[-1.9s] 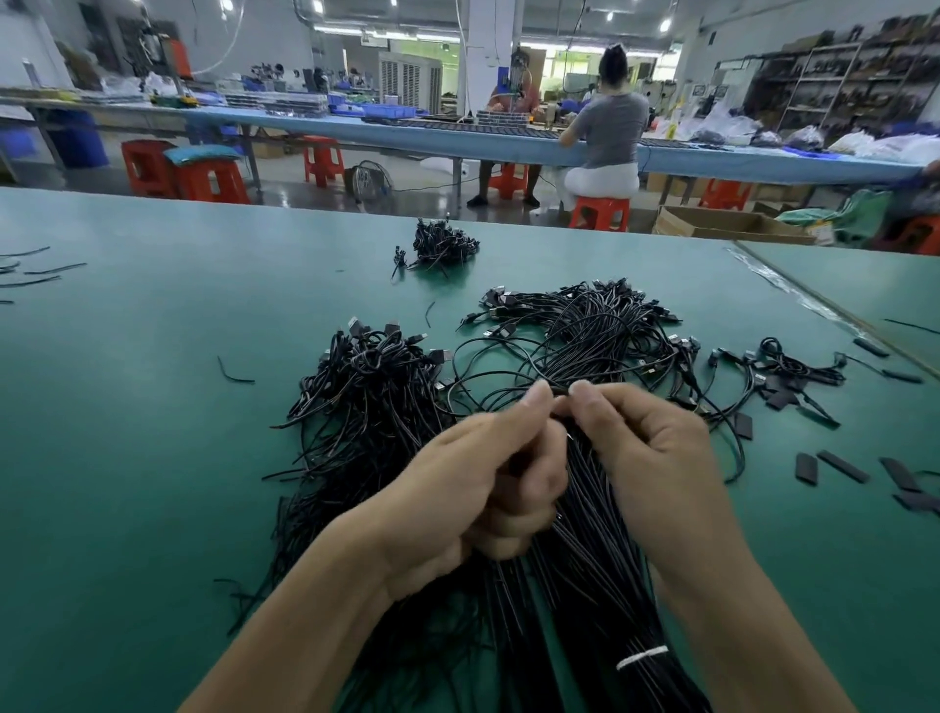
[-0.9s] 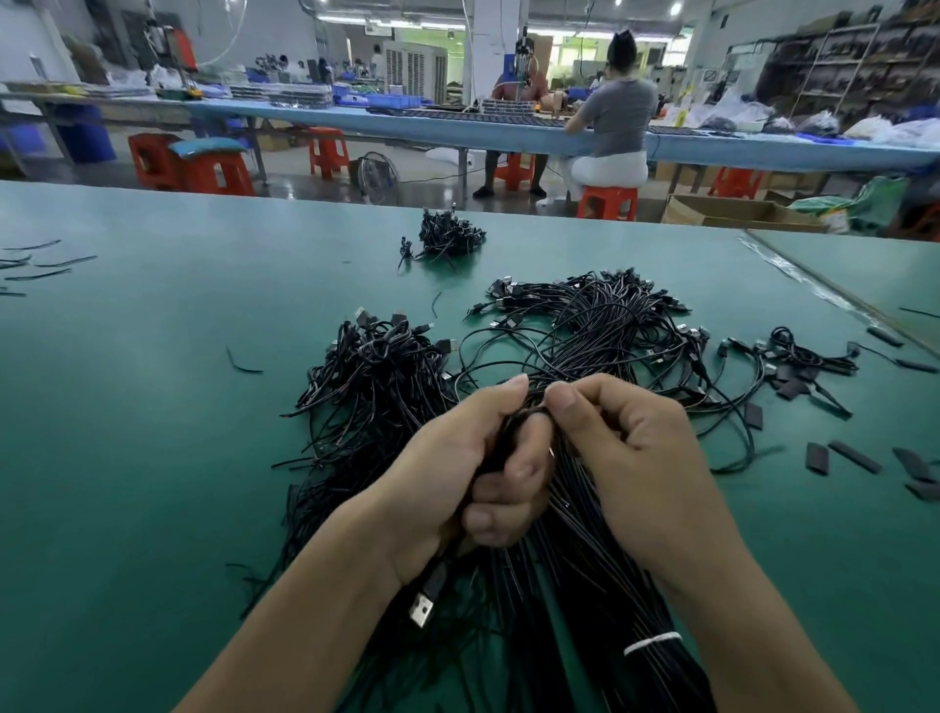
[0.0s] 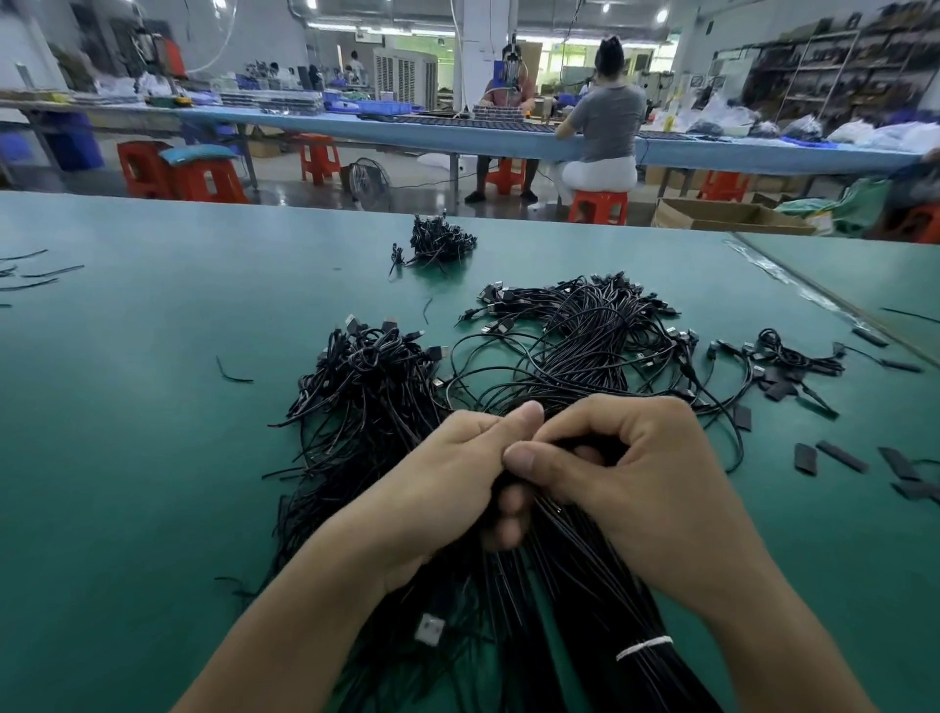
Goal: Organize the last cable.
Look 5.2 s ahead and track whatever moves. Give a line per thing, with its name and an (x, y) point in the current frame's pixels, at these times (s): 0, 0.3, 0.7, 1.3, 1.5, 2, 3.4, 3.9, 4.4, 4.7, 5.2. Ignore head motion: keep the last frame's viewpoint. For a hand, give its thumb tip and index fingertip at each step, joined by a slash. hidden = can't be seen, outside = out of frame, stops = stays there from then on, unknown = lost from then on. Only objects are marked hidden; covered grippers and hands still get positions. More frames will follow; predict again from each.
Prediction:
black USB cable: (507, 478) (500, 411) (461, 414) (511, 451) (484, 488) (507, 484) (418, 367) (403, 376) (433, 372) (511, 420) (505, 401)
black twist tie: hidden hidden hidden hidden hidden hidden hidden hidden (534, 480) (524, 427) hidden
left hand: (543, 400)/(570, 482) (504, 352)/(471, 439) (434, 320)/(488, 316) (543, 382)/(495, 481) (537, 408)/(478, 486) (524, 398)/(512, 490) (400, 324)/(383, 402) (383, 334)/(376, 406) (416, 331)/(402, 417) (496, 364)/(511, 470) (486, 349)/(540, 414)
right hand: (502, 455)/(521, 464) (552, 390)/(544, 420) (487, 452)/(476, 469) (510, 440)/(540, 441) (523, 451)/(533, 449) (521, 449)/(524, 440) (451, 524)/(452, 492) (444, 564)/(437, 521) (558, 461)/(538, 465) (542, 413)/(524, 415) (497, 425)/(481, 424)

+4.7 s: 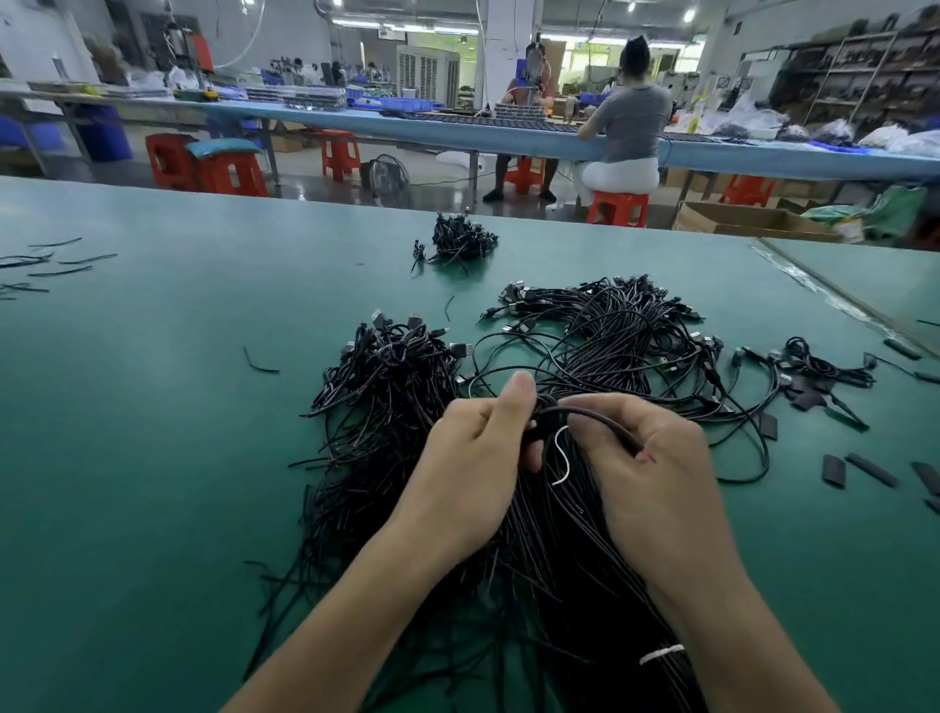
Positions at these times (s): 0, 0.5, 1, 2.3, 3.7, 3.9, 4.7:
black USB cable: (540, 419) (536, 400) (523, 413) (544, 464) (546, 405) (550, 392) (563, 398)
black twist tie: (552, 426) hidden hidden hidden (556, 410) (564, 411) (571, 414)
left hand: (528, 363)/(539, 469) (520, 348)/(570, 414) (515, 372)/(506, 456) (628, 483)/(576, 517) (544, 418)/(551, 439) (553, 408)/(577, 420) (566, 416)/(576, 423)
right hand: (570, 413)/(553, 415) (527, 424)/(514, 422) (537, 460)/(537, 460) (555, 467)/(540, 460) (569, 407)/(561, 407) (570, 406)/(559, 412) (571, 412)/(562, 421)

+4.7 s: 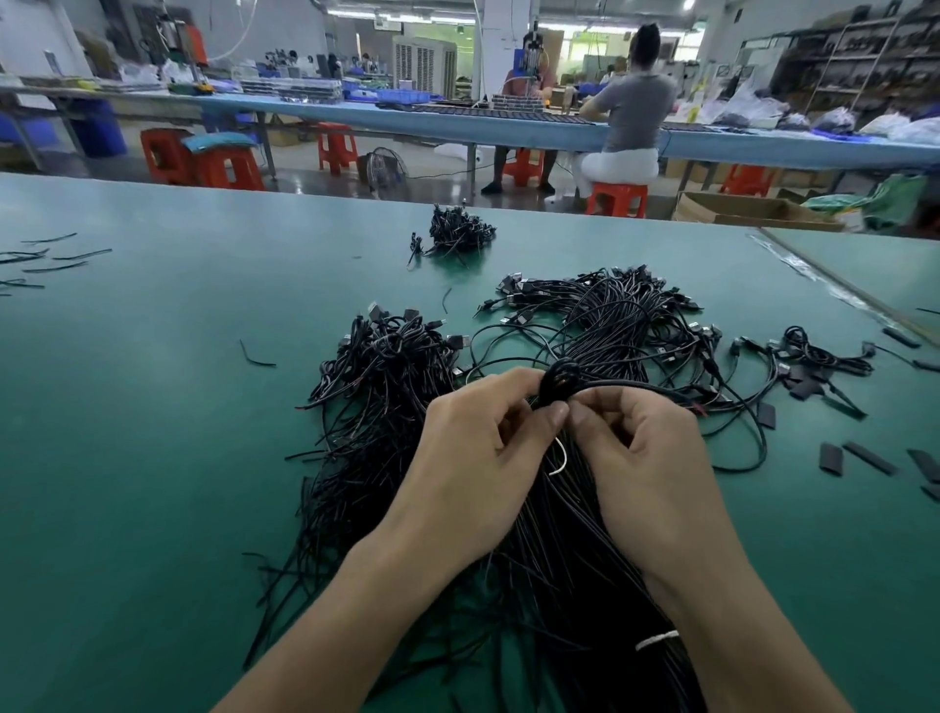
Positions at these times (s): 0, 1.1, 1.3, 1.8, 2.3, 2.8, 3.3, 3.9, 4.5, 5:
black USB cable: (558, 387) (553, 425) (550, 454) (557, 464) (520, 427) (572, 425) (550, 392) (532, 451) (568, 407) (438, 311)
black twist tie: (567, 403) hidden hidden (564, 427) (557, 421) (549, 415) (541, 408) (548, 415) (555, 422) (438, 324)
left hand: (561, 405)/(572, 412) (535, 438)/(578, 389) (529, 434)/(577, 413) (566, 445)/(560, 421) (510, 388)/(515, 402) (548, 362)/(578, 409) (544, 411)/(524, 402) (573, 415)/(562, 411) (545, 432)/(554, 410) (440, 319)/(428, 313)
right hand: (567, 401)/(557, 410) (551, 426)/(543, 459) (553, 424)/(538, 438) (564, 420)/(555, 433) (517, 432)/(511, 454) (546, 429)/(539, 451) (545, 409)/(539, 426) (539, 423)/(538, 441) (549, 434)/(551, 456) (545, 447)/(539, 455)

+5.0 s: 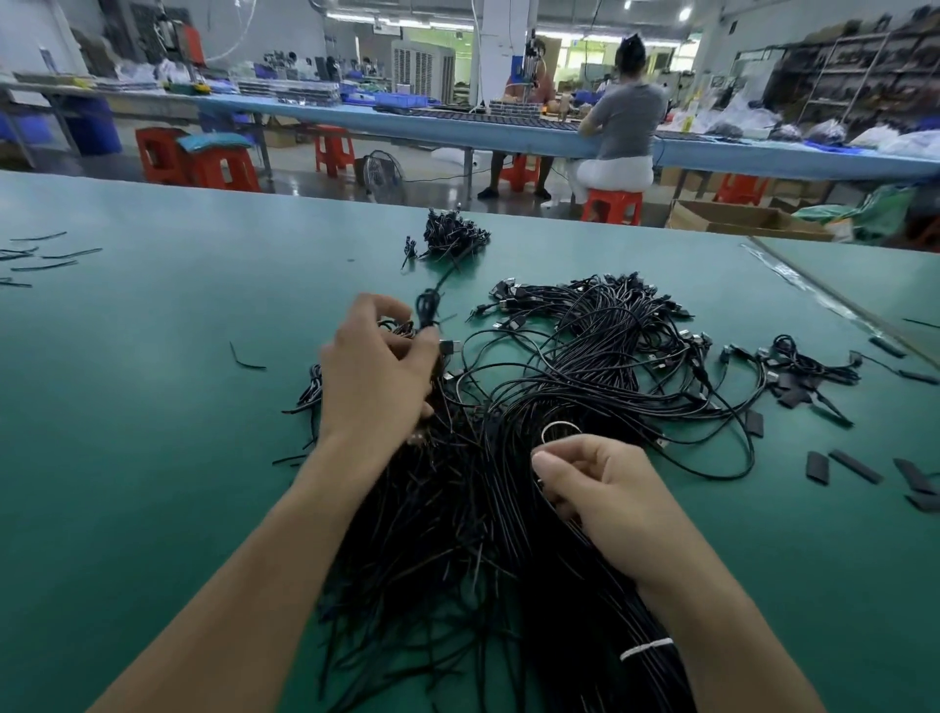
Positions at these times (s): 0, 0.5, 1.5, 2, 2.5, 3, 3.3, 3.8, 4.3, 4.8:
black USB cable: (427, 316) (369, 270) hidden hidden hidden hidden hidden hidden hidden hidden
black USB cable: hidden hidden hidden hidden (405, 465) (500, 431) (509, 391) (578, 383) (468, 466) (515, 425)
left hand: (430, 325)/(417, 318) (388, 264)/(382, 253) (466, 370)/(439, 313) (453, 335)/(473, 338) (485, 346)/(509, 366) (449, 327)/(450, 370) (496, 369)/(497, 383) (521, 364)/(492, 431) (431, 309)/(483, 352) (532, 352)/(535, 474)
right hand: (533, 453)/(527, 462) (528, 462)/(528, 468) (484, 486)/(498, 443) (507, 411)/(506, 438) (450, 513)/(423, 544) (552, 455)/(531, 400) (521, 383)/(509, 432) (679, 358)/(657, 378) (485, 456)/(482, 492) (543, 393)/(545, 415)

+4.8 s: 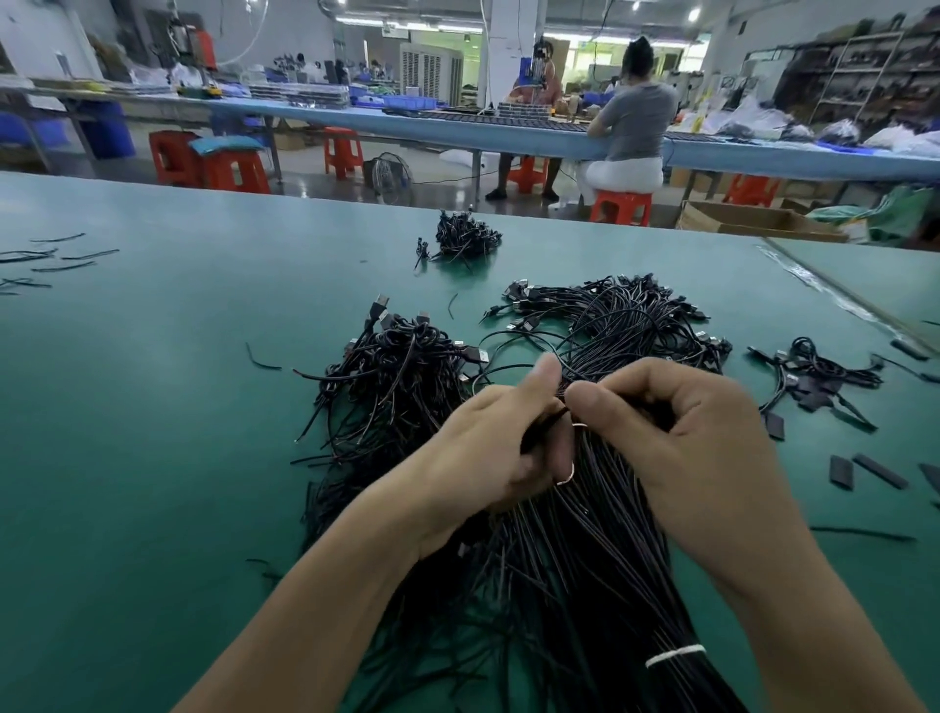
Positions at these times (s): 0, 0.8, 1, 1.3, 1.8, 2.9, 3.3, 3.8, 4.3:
black USB cable: (543, 426) (544, 460) (530, 387) (489, 423) (526, 452) (542, 427) (481, 390) (462, 375) (469, 373)
left hand: (559, 352)/(564, 477) (568, 384)/(567, 516) (530, 330)/(501, 418) (463, 312)/(536, 331) (570, 367)/(521, 489) (536, 364)/(548, 449) (478, 338)/(451, 423) (491, 349)/(448, 423) (460, 344)/(469, 436)
right hand: (575, 394)/(574, 416) (551, 409)/(570, 433) (577, 391)/(565, 405) (514, 463)/(508, 496) (531, 434)/(563, 432) (548, 384)/(558, 401) (471, 548)/(543, 569) (509, 557)/(545, 558) (502, 565)/(551, 567)

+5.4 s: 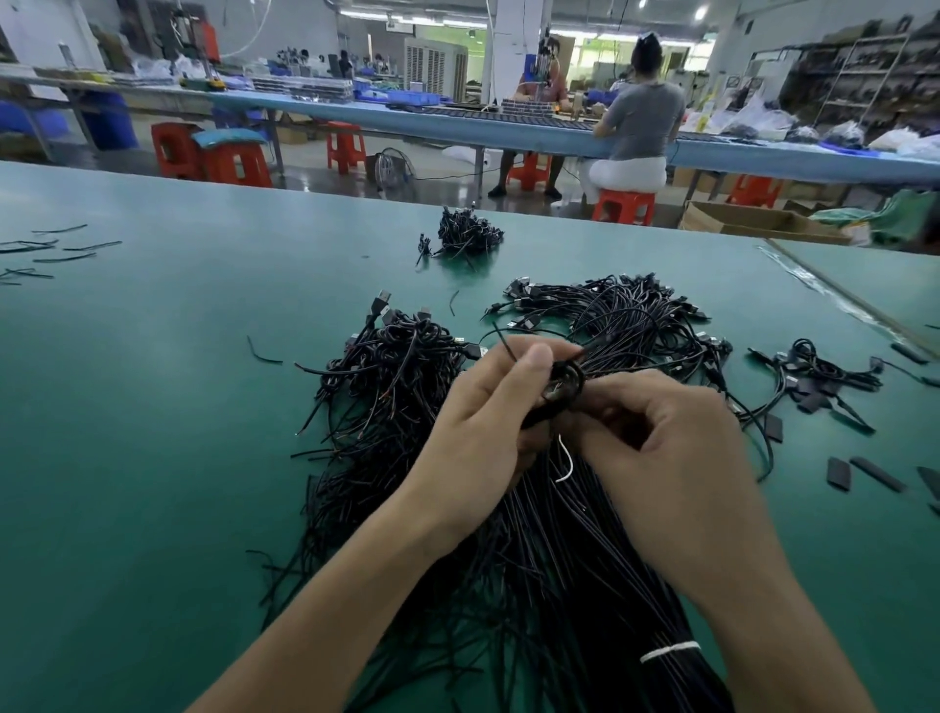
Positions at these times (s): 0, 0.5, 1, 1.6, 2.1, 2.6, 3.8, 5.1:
black USB cable: (558, 394) (526, 395) (526, 446) (538, 467) (539, 472) (544, 476) (583, 374) (575, 368)
black twist tie: (508, 350) (519, 384) (531, 418) hidden hidden hidden (569, 407) (568, 403)
left hand: (534, 351)/(576, 365) (516, 351)/(507, 438) (536, 407)/(534, 451) (563, 495)/(542, 514) (550, 487)/(538, 504) (569, 464)/(579, 474) (564, 414)/(554, 374) (583, 408)/(528, 405)
right hand: (556, 420)/(538, 405) (511, 426)/(509, 437) (537, 430)/(543, 439) (533, 465)/(531, 436) (535, 463)/(511, 417) (544, 435)/(532, 396) (580, 386)/(622, 400) (568, 399)/(624, 416)

